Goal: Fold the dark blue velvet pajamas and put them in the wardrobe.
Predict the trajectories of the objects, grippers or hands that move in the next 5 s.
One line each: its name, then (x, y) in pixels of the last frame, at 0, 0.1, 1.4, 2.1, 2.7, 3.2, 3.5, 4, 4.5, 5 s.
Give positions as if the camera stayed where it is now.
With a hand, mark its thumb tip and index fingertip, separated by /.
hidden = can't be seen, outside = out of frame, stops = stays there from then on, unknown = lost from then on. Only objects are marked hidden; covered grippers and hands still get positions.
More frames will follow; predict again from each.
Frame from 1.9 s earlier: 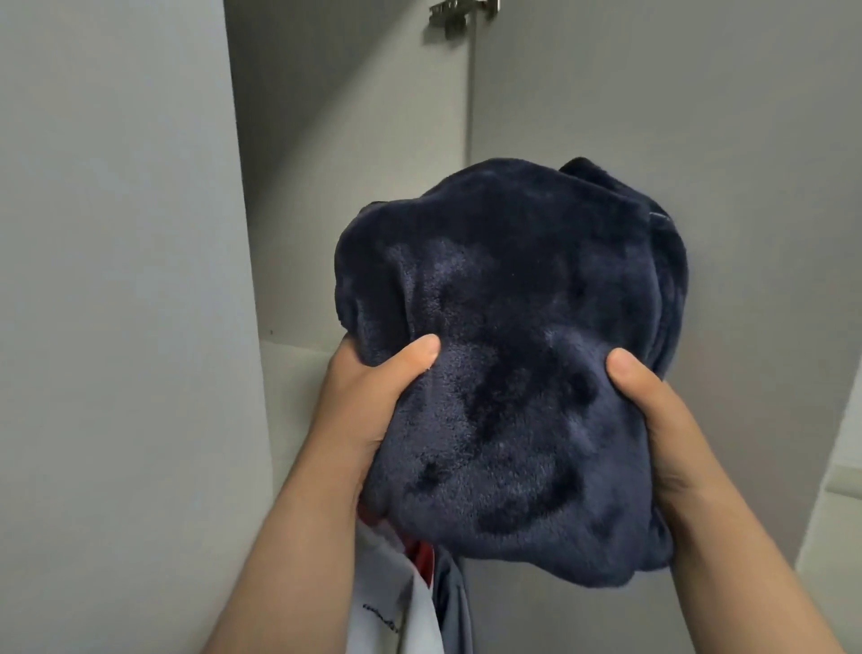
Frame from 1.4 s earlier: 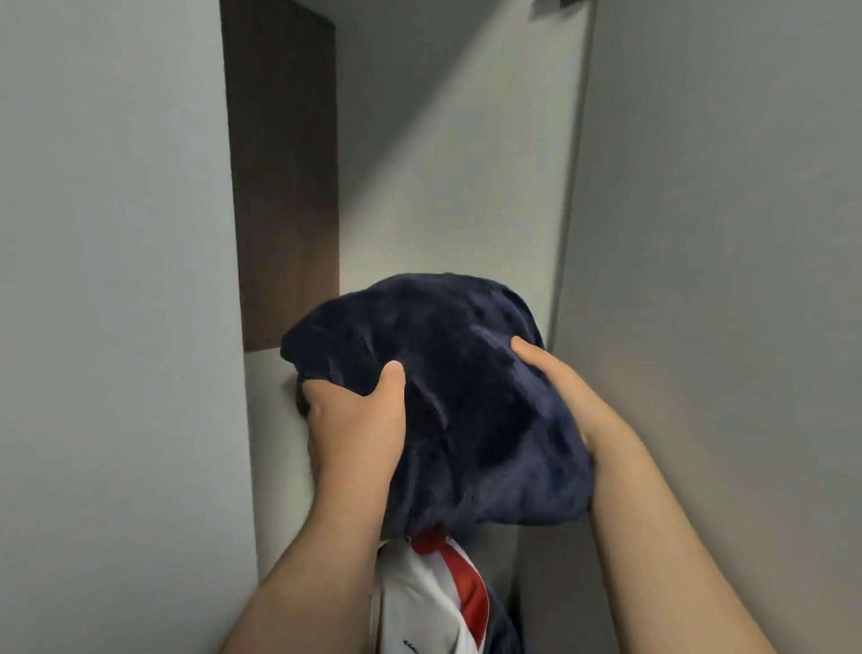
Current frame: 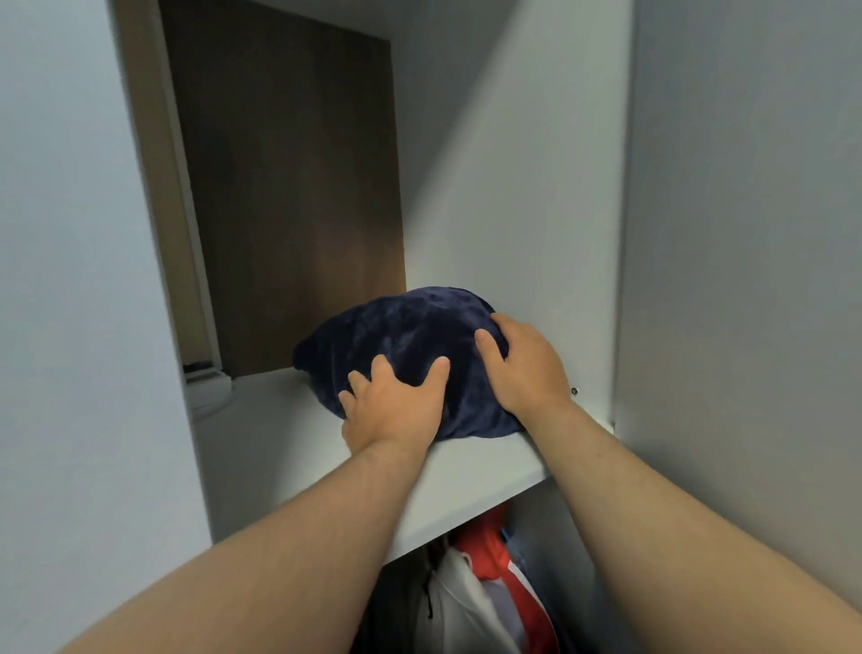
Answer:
dark blue velvet pajamas: (411, 357) (405, 347) (377, 307) (370, 334) (370, 334) (370, 334) (370, 334) (370, 334) hidden hidden
left hand: (443, 355)/(379, 355) (436, 353)/(373, 352) (373, 331)/(356, 341) (446, 355)/(422, 345) (586, 506)/(566, 482) (610, 647)/(606, 547) outside/(614, 603) outside unknown
right hand: (479, 332)/(484, 328) (480, 329)/(497, 331) (414, 333)/(438, 310) (493, 367)/(508, 342) (658, 543)/(662, 462) outside/(711, 600) outside unknown

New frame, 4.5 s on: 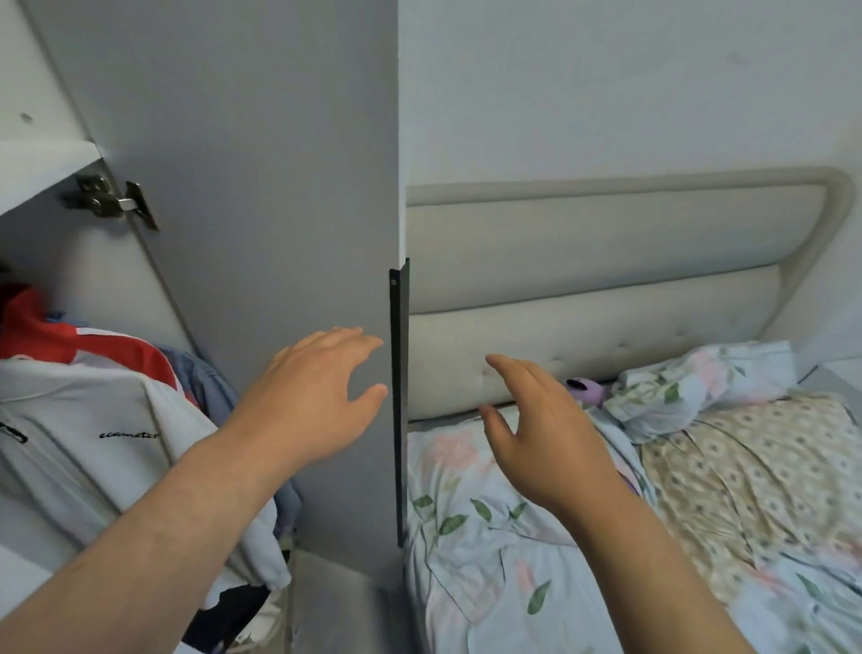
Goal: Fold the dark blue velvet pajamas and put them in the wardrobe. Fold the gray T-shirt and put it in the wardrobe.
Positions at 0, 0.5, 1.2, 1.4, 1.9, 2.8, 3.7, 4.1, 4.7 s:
left hand: (383, 380)/(378, 329) (533, 360)/(537, 320) (803, 487)/(834, 463) outside outside outside outside outside outside
right hand: (485, 404)/(487, 350) (624, 412)/(635, 372) outside outside unknown

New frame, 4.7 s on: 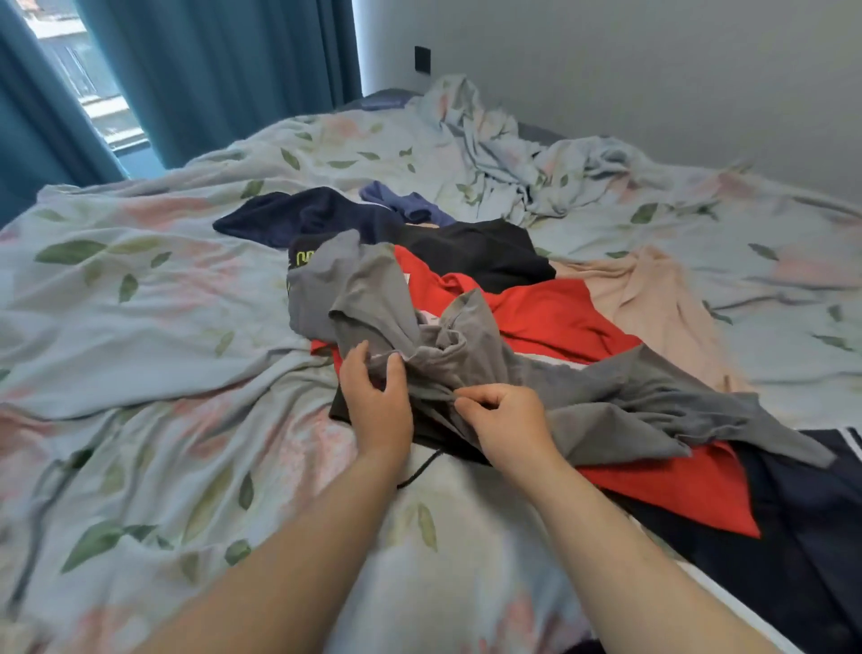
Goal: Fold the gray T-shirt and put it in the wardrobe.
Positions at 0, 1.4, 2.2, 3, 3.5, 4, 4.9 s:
gray printed T-shirt: (519, 378) hidden hidden hidden outside (734, 491) (627, 429)

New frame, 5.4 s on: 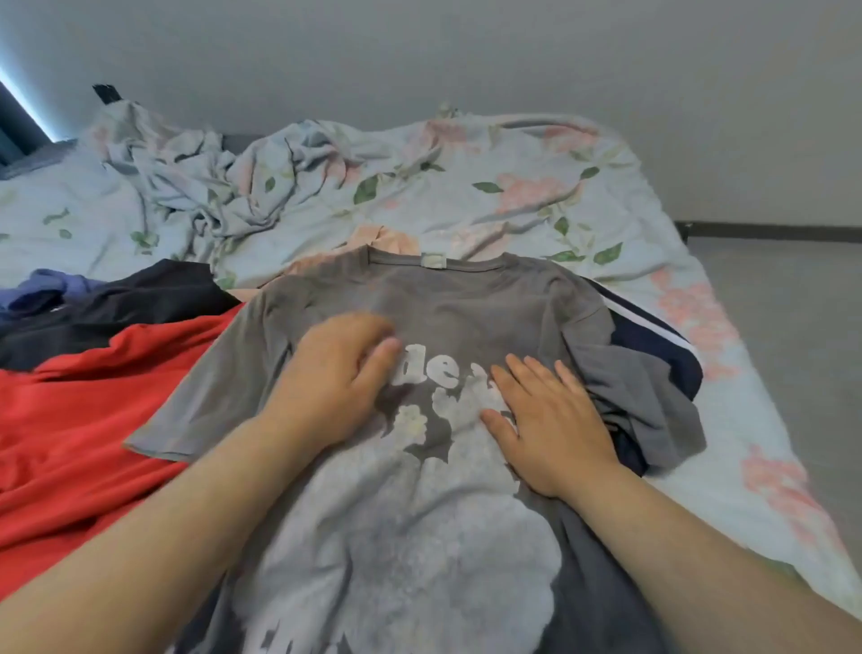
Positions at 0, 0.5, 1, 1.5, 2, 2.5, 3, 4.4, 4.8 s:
gray printed T-shirt: (424, 465) (415, 609) (424, 646) (429, 590) (425, 443) (446, 431) (451, 440) (437, 463) (448, 460)
left hand: (394, 345)/(391, 342) outside outside (507, 540)/(478, 444) (604, 383)/(576, 318) (647, 420)/(591, 325) (638, 417)/(592, 330) (264, 412)/(245, 398) (229, 407)/(199, 398)
right hand: (487, 407)/(495, 369) (646, 652)/outside outside (739, 558)/(751, 564) (654, 394)/(685, 405) (748, 372)/(727, 398) (764, 385)/(751, 385) (394, 394)/(396, 353) (313, 404)/(327, 355)

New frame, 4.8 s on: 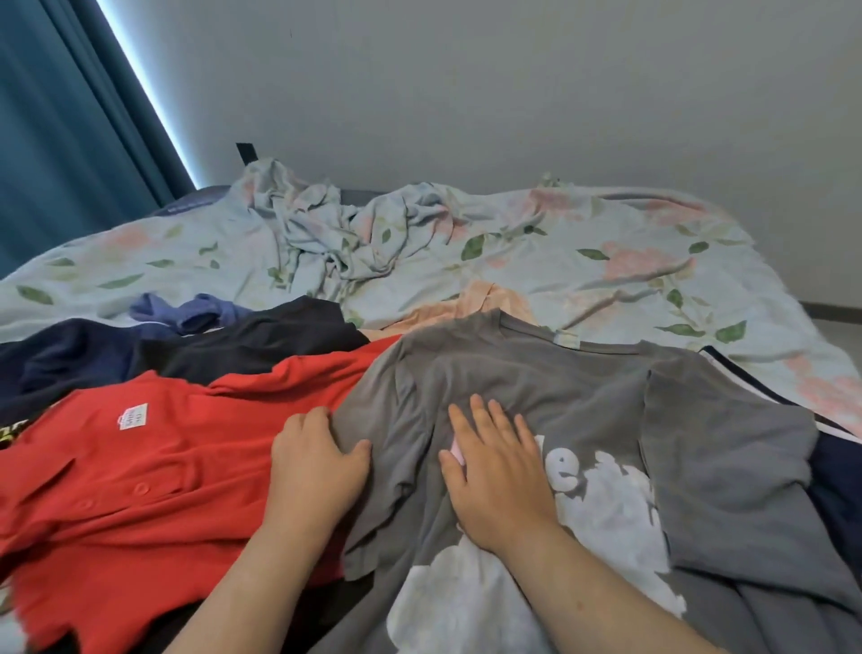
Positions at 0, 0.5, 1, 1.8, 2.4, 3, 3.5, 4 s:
gray printed T-shirt: (552, 526) (542, 517) (542, 523) (546, 538) (548, 557) (552, 554) (527, 602) outside
left hand: (362, 440)/(334, 427) (250, 342)/(239, 338) (262, 360)/(231, 334) (415, 453)/(382, 438) (320, 508)/(332, 495) (394, 343)/(397, 332) (378, 419)/(367, 394) outside
right hand: (446, 449)/(452, 402) (448, 446)/(454, 400) (447, 449)/(455, 399) (516, 428)/(498, 400) (473, 505)/(486, 524) (409, 495)/(411, 502) (433, 493)/(429, 502) outside

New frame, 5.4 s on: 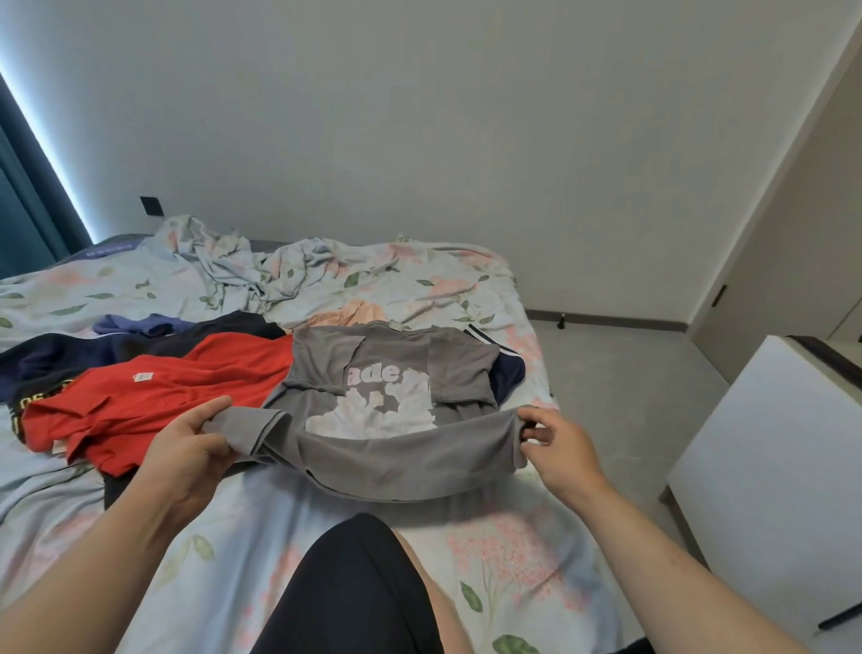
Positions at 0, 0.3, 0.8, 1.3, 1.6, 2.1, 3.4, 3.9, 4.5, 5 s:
gray printed T-shirt: (384, 418) (385, 419) (377, 404) (374, 427) (369, 474) (393, 459) (396, 435) (404, 434) (413, 447) (420, 401)
left hand: (226, 460)/(234, 403) (253, 415)/(258, 407) (216, 366)/(221, 369) (146, 356)/(158, 372) (116, 409)/(138, 420) (214, 346)/(227, 349) (237, 481)/(249, 474) (229, 476)/(240, 477) (247, 496)/(248, 507) (234, 375)/(245, 355)
right hand: (531, 447)/(516, 415) (516, 422)/(513, 422) (515, 358)/(505, 359) (580, 369)/(586, 382) (632, 447)/(650, 469) (584, 399)/(575, 399) (545, 519)/(551, 529) (585, 516)/(584, 511) (580, 523)/(579, 520) (604, 404)/(603, 389)

